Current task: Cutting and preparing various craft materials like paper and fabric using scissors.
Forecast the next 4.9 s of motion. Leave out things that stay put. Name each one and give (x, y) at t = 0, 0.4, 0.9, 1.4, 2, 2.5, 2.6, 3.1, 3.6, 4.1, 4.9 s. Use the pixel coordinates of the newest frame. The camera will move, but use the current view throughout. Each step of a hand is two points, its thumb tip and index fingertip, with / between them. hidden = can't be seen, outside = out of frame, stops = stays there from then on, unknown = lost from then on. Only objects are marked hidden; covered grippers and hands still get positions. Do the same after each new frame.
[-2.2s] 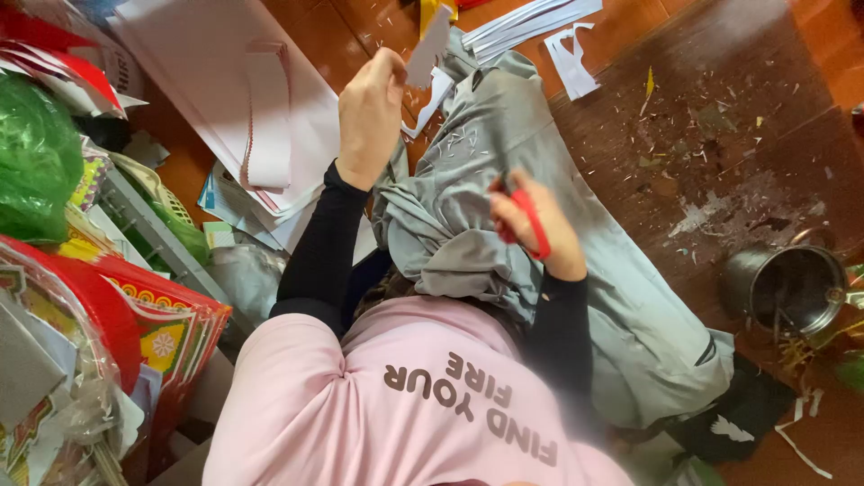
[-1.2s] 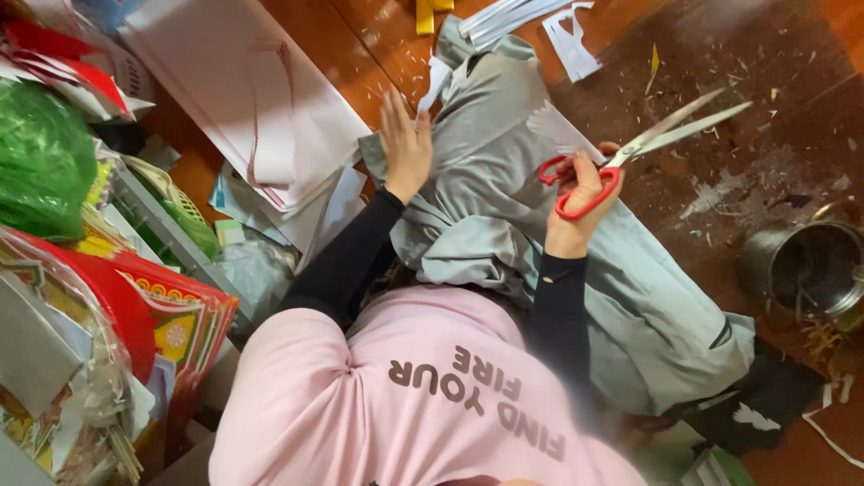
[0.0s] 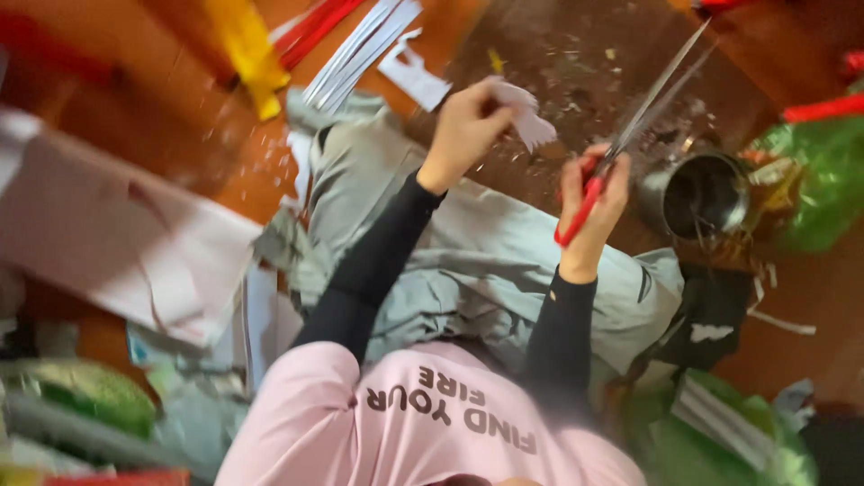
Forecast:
red-handled scissors: (603, 165) (554, 203) (546, 191) (517, 185) (485, 176) (464, 155) (467, 156) (473, 169) (530, 190) (605, 222) (605, 222)
white paper cutout: (524, 113) (533, 139) (517, 132) (484, 129) (447, 105) (461, 107) (463, 117) (451, 116) (335, 41) (474, 175) (705, 353)
left hand: (519, 122)/(526, 113) (558, 139)/(555, 131) (541, 139)/(538, 135) (499, 131)/(492, 140) (428, 94)/(426, 94) (435, 104)/(437, 104) (436, 102)/(437, 103) (429, 97)/(429, 103) (324, 60)/(322, 52) (500, 170)/(503, 166) (485, 437)/(511, 421)
right hand: (573, 160)/(587, 156) (532, 214)/(541, 200) (531, 204)/(536, 194) (491, 210)/(494, 194) (473, 192)/(474, 172) (454, 172)/(456, 156) (455, 180)/(455, 157) (464, 184)/(457, 161) (515, 179)/(524, 157) (545, 208)/(549, 207) (655, 363)/(703, 389)

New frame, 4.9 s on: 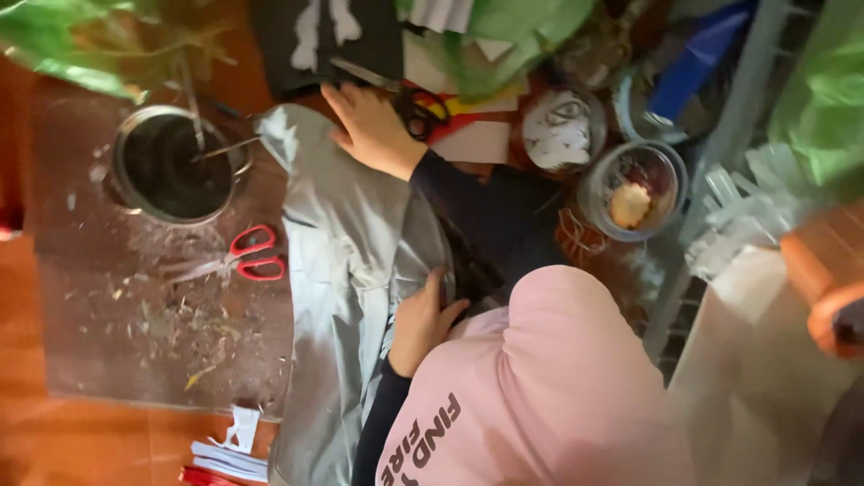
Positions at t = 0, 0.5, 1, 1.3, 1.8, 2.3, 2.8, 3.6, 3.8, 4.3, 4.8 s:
wide blue paper strip: (697, 62) (697, 62) (697, 62) (719, 52) (703, 51) (265, 283) (302, 279) (160, 339) (144, 384) (157, 436) (170, 444)
black-handled pinking shears: (402, 94) (402, 94) (402, 94) (402, 94) (402, 94) (402, 94) (402, 94) (399, 82) (399, 79) (284, 361) (292, 392)
left hand: (465, 303)/(449, 270) (448, 299)/(443, 278) (343, 290)/(347, 282) (330, 299)/(334, 291) (323, 291)/(329, 283) (272, 292)/(272, 272) (339, 308)/(348, 304) (235, 332)/(230, 324) (204, 369)/(194, 359) (193, 420)/(181, 408) (190, 433)/(185, 429)
right hand: (333, 130)/(326, 76) (641, 45)/(655, 30) (673, 49)/(680, 51) (679, 73)/(730, 64) (682, 47)/(687, 50) (329, 313)/(335, 302) (260, 274)/(259, 286) (412, 88)/(388, 54) (411, 53)/(384, 14) (348, 339)/(299, 321) (353, 382)/(300, 363)

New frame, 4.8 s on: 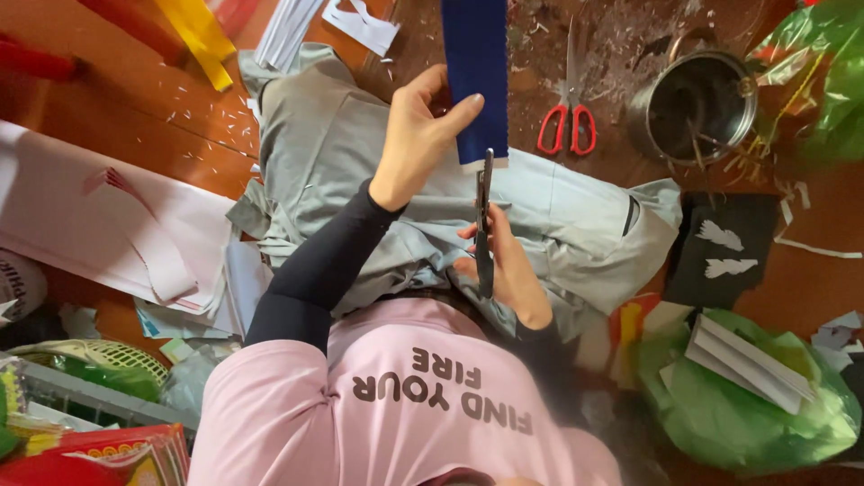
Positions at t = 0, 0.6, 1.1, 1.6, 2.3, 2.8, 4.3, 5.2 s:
wide blue paper strip: (477, 74) (471, 88) (477, 86) (492, 73) (473, 67) (482, 89) (475, 146) (494, 165)
black-handled pinking shears: (483, 223) (485, 216) (484, 213) (482, 206) (470, 210) (475, 207) (482, 196) (503, 181)
left hand: (478, 100)/(478, 89) (472, 109)/(469, 106) (474, 111)/(467, 110) (480, 130)/(480, 115) (468, 56)/(456, 51) (476, 92)/(467, 89) (477, 82)/(470, 84) (503, 111)/(502, 106)
right hand: (453, 265)/(478, 204) (455, 260)/(478, 195) (455, 258)/(473, 203) (454, 244)/(469, 195) (449, 245)/(462, 203) (444, 236)/(465, 193) (448, 230)/(470, 183) (468, 211)/(488, 165)

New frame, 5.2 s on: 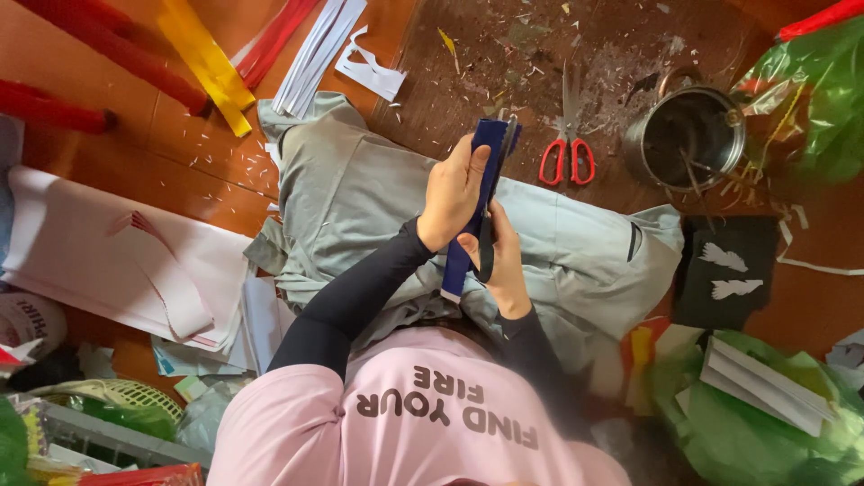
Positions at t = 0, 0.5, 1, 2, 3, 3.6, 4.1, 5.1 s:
wide blue paper strip: (479, 196) (447, 176) (422, 189) (468, 131) (465, 112) (455, 104) (458, 104) (439, 102)
black-handled pinking shears: (489, 209) (477, 200) (463, 234) (517, 186) (513, 189) (469, 225) (470, 223) (450, 232)
left hand: (485, 147)/(485, 142) (434, 114)/(428, 106) (390, 91)/(406, 92) (463, 136)/(487, 130) (464, 165)/(466, 156) (449, 153)/(449, 130) (451, 155)/(451, 129) (423, 82)/(416, 104)
right hand: (457, 238)/(475, 196) (448, 241)/(469, 199) (445, 265)/(453, 225) (483, 213)/(504, 181) (484, 220)/(505, 185) (446, 266)/(462, 210) (446, 266)/(460, 209) (429, 270)/(440, 225)

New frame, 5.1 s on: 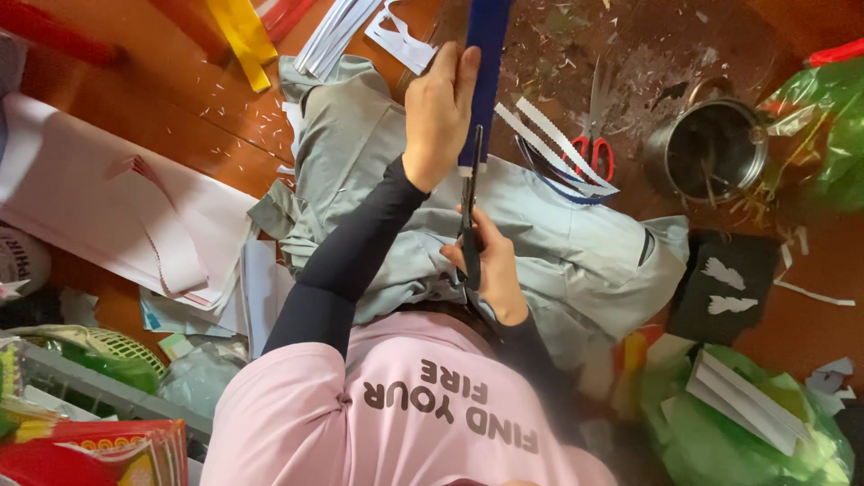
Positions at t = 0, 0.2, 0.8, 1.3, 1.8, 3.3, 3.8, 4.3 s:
wide blue paper strip: (485, 74) (493, 79) (502, 84) (506, 93) (483, 112) (496, 154) (529, 183) (561, 196)
black-handled pinking shears: (470, 213) (472, 214) (482, 215) (485, 222) (473, 208) (490, 218) (565, 226) (622, 225)
left hand: (472, 50)/(459, 73) (479, 70)/(463, 94) (486, 88)/(472, 111) (484, 92)/(476, 108) (486, 61)/(469, 86) (506, 70)/(496, 86) (549, 101)/(537, 114) (566, 114)/(558, 124)
right hand: (443, 249)/(460, 205) (445, 249)/(460, 202) (449, 241)/(464, 202) (452, 235)/(471, 199) (440, 242)/(466, 197) (453, 234)/(477, 194) (481, 223)/(510, 189) (499, 215)/(523, 187)

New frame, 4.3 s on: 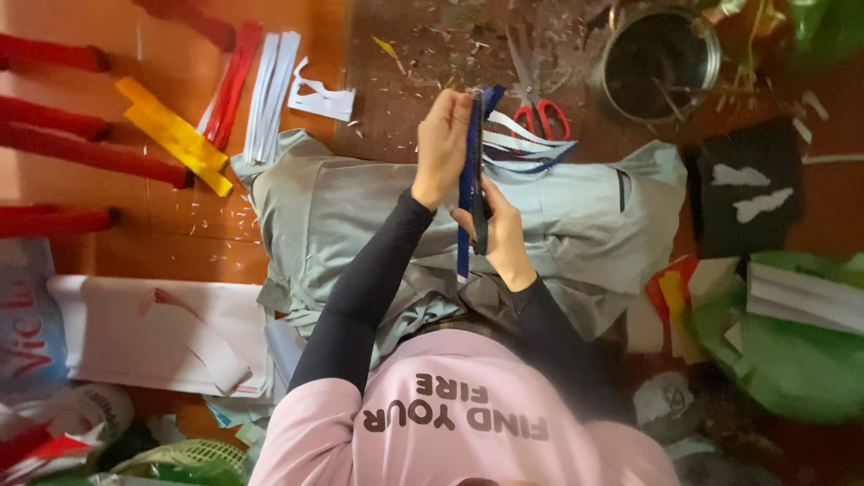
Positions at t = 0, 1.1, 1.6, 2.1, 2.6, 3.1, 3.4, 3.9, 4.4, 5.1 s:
white paper cutout: (740, 175) (740, 175) (740, 175) (740, 175) (740, 175) (740, 175) (740, 175) (740, 175) (711, 177) (644, 216)
white paper cutout: (763, 204) (763, 204) (763, 204) (763, 204) (763, 204) (763, 204) (778, 198) (758, 190) (723, 177) (640, 224)
wide blue paper strip: (471, 175) outside outside (790, 471) (735, 455) (735, 455) (735, 455) (735, 455) (735, 455) hidden
black-handled pinking shears: (478, 189) outside (763, 470) (732, 460) (720, 461) (769, 467) (831, 475) (831, 475) (831, 475) hidden
black paper sheet: (748, 189) (748, 189) (748, 189) (748, 189) (748, 189) (748, 189) (748, 189) (748, 189) (748, 189) (721, 183)
thin blue zigzag strip: hidden (513, 160) (518, 165) (517, 165) (522, 158) (521, 126) stops
left hand: (466, 96)/(469, 108) (453, 140)/(452, 149) (453, 142)/(453, 147) (453, 143)/(453, 150) (459, 139)/(459, 147) (449, 143)/(452, 150) (477, 161)/(467, 180) (505, 237)/(483, 253) (502, 229)/(483, 253) (503, 221)/(485, 243)
right hand: (453, 212)/(469, 176) (732, 384)/(760, 368) (691, 450)/(693, 453) (652, 440)/(666, 449) (629, 449)/(649, 455) (712, 261)/(718, 256) (758, 194)/(762, 203) (757, 190)/(734, 198) (712, 186)/(723, 193) (736, 202)/(788, 199)

